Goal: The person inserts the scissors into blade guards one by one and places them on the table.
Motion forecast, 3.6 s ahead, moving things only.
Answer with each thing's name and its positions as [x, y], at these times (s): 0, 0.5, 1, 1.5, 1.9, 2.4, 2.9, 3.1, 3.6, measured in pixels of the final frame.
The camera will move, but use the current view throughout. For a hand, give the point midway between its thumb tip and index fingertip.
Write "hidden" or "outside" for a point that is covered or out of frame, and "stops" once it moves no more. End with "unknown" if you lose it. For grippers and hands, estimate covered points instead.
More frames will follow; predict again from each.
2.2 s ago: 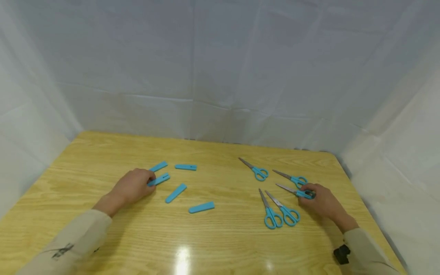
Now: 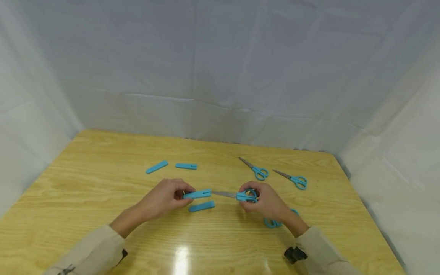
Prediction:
blue-handled scissors: [239, 196] [238, 198] [229, 200] [230, 200] [227, 205] [223, 208] stops
blue blade guard: [197, 195] [196, 196] [205, 201] [207, 201] [209, 205] [205, 207] [207, 210] [208, 210] [204, 208]
left hand: [190, 196] [189, 198] [196, 201] [200, 201] [203, 205] [202, 209] [209, 211] [210, 210] [208, 207]
right hand: [233, 197] [232, 198] [225, 198] [225, 198] [222, 203] [218, 206] stops

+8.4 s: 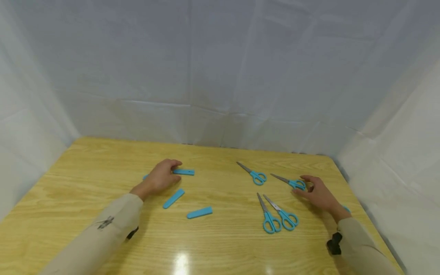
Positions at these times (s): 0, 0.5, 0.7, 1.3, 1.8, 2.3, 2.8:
blue-handled scissors: [291, 183] [291, 184] [293, 184] [294, 185] [297, 184] [303, 185] [300, 183]
left hand: [176, 168] [178, 172] [178, 173] [178, 174] [175, 171] [177, 173] [179, 178]

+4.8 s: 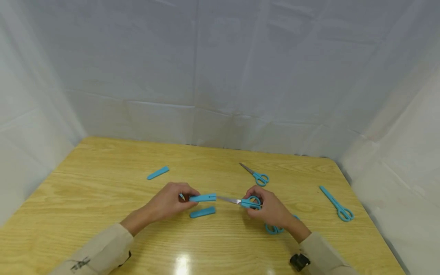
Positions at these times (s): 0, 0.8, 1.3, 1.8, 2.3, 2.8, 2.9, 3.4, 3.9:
blue-handled scissors: [243, 202] [239, 203] [234, 206] [231, 210] [229, 212] [226, 210] [227, 209] [226, 214] [235, 209]
blue blade guard: [203, 198] [208, 202] [211, 205] [212, 209] [210, 212] [209, 211] [209, 209] [208, 213] [217, 207]
left hand: [195, 199] [200, 203] [203, 206] [204, 211] [204, 213] [208, 212] [209, 210] [207, 213] [213, 203]
right hand: [239, 202] [233, 200] [230, 203] [227, 208] [225, 209] [222, 208] [222, 205] [220, 216] [229, 208]

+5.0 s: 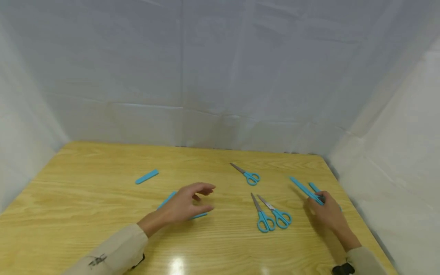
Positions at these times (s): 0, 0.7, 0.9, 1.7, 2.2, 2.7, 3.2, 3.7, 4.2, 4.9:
blue blade guard: [299, 185] [307, 192] stops
blue-handled scissors: [275, 212] [275, 212] [275, 212] [275, 212] [275, 212] [276, 212] [276, 213] [277, 212] [280, 209] [271, 201]
left hand: [210, 194] [218, 197] [217, 196] [203, 191] [186, 187] [166, 194] [162, 200] [162, 203] [161, 201] [169, 194]
right hand: [303, 194] [312, 199] [311, 200] [295, 201] [273, 211] [271, 214] [271, 216] [272, 216] [274, 212] [265, 203]

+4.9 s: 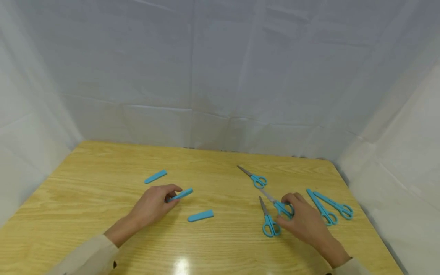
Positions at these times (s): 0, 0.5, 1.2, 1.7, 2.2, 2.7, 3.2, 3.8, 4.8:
blue-handled scissors: [278, 205] [265, 205] [241, 209] [234, 212] [235, 213] [234, 213] [230, 213] [227, 212] [221, 217]
blue blade guard: [181, 196] [188, 194] [196, 201] [195, 205] [195, 205] [195, 207] [195, 209] [201, 211] [202, 215]
left hand: [177, 194] [184, 192] [191, 196] [192, 200] [190, 200] [190, 201] [194, 207] [198, 209] [203, 214]
right hand: [271, 207] [259, 207] [236, 210] [230, 212] [232, 212] [231, 213] [227, 212] [223, 210] [218, 216]

